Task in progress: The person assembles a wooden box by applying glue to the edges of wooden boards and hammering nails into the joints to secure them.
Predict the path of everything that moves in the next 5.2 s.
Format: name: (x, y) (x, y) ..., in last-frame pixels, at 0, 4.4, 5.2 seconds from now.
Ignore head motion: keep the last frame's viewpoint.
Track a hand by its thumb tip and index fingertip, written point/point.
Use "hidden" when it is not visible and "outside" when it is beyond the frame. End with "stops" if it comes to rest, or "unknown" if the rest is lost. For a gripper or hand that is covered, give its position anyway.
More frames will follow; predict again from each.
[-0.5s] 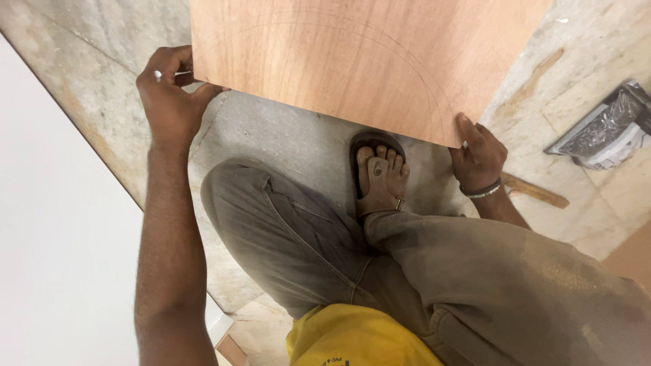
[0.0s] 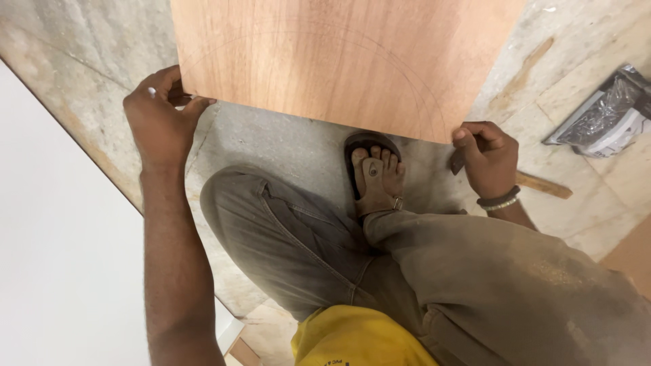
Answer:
plywood panel: (341, 56) outside outside
left hand: (213, 97)/(193, 69) (197, 10)/(206, 51) (175, 19)/(180, 25)

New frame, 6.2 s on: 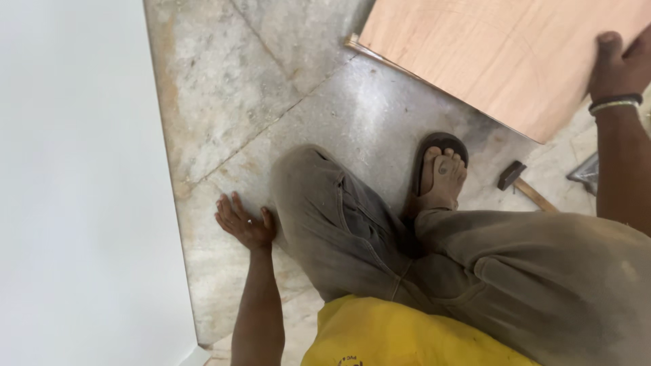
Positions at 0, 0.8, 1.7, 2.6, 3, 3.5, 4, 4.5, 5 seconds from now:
plywood panel: (503, 49) (486, 56) (462, 44) (475, 78) (470, 79) (468, 83) (469, 78) (469, 87) (466, 86)
left hand: (262, 206)/(234, 194) (266, 203)/(235, 191) (283, 200)/(248, 196) (373, 61)/(361, 38) (376, 64)/(364, 44) (377, 59)/(366, 28) (377, 56)/(379, 24) (378, 63)/(380, 17) (379, 61)/(376, 24)
right hand: (606, 47)/(626, 23) (588, 71)/(602, 48) (527, 107)/(562, 103) (535, 114)/(557, 104) (531, 112)/(550, 109) (534, 115)/(555, 111) (535, 117)/(544, 113) (544, 133)/(545, 149) (546, 133)/(546, 137)

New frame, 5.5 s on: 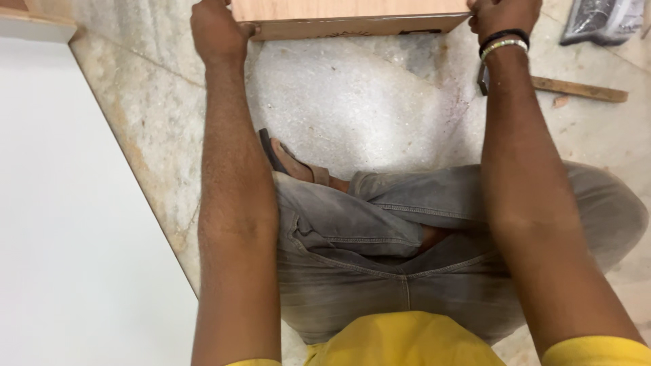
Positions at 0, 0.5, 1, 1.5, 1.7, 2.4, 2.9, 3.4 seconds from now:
plywood panel: (348, 9) outside outside outside outside outside outside outside
left hand: (258, 27)/(231, 12) outside/(250, 7) (237, 18)/(240, 14) (254, 23)/(237, 6) (255, 23)/(240, 9) (263, 17)/(245, 3) (260, 26)/outside (252, 20)/(239, 4)
right hand: outside/(483, 1) outside outside (470, 19)/(478, 30) (471, 16)/(478, 2) unknown

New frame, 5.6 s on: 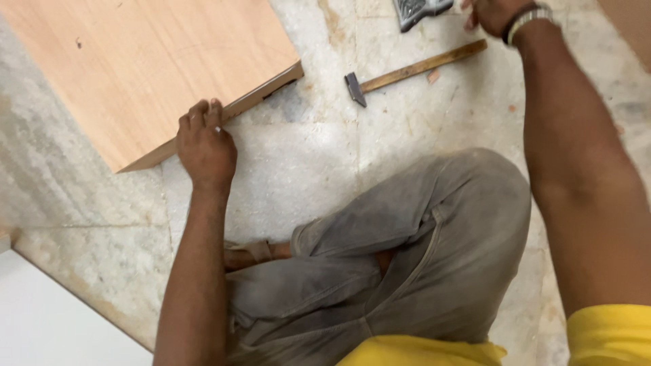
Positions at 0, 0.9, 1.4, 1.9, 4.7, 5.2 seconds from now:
wooden-handled hammer: (415, 69) (415, 69) (415, 69) (415, 69) (291, 82) (135, 178)
left hand: (214, 126)/(215, 100) (225, 131)/(214, 105) (202, 118)/(178, 93) (195, 95)/(187, 91) (121, 160)/(122, 158) (129, 156)/(126, 152)

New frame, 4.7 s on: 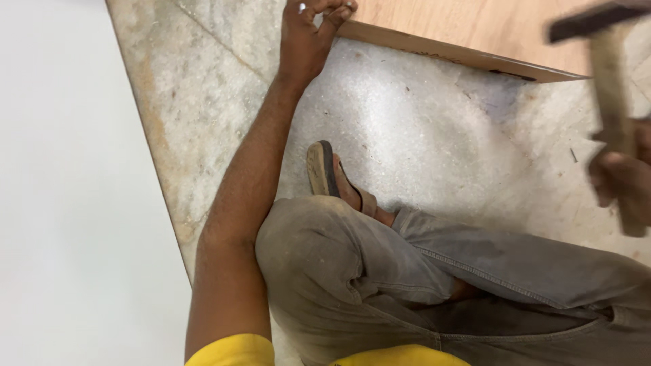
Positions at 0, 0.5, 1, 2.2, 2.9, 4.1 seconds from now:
wooden-handled hammer: (613, 102) (402, 56) (439, 35) (410, 9) (414, 12) (428, 52)
right hand: (594, 149)/(589, 143) (419, 102)/(428, 52) (426, 65)/(434, 47) (386, 22)/(402, 15) (389, 23)/(406, 19) (409, 53)/(417, 55)

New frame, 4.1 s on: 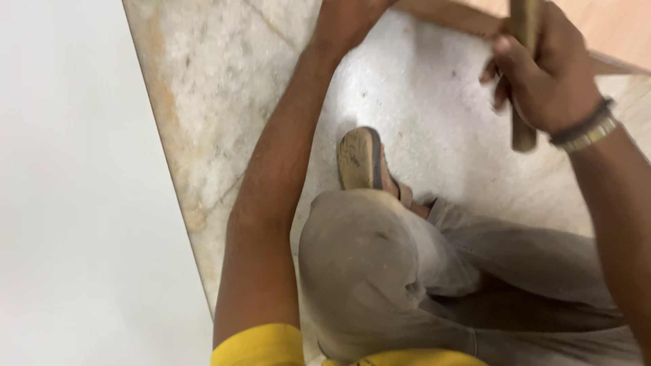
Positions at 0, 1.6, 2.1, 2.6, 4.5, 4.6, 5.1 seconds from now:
wooden-handled hammer: (525, 36) (470, 46) (559, 44) (547, 12) (572, 39) (484, 43) (552, 28)
right hand: (502, 35)/(507, 39) (480, 90)/(482, 94) (516, 83)/(513, 82) (527, 12)/(521, 11) (510, 74)/(504, 83) (506, 66)/(499, 79) (520, 62)/(515, 59)

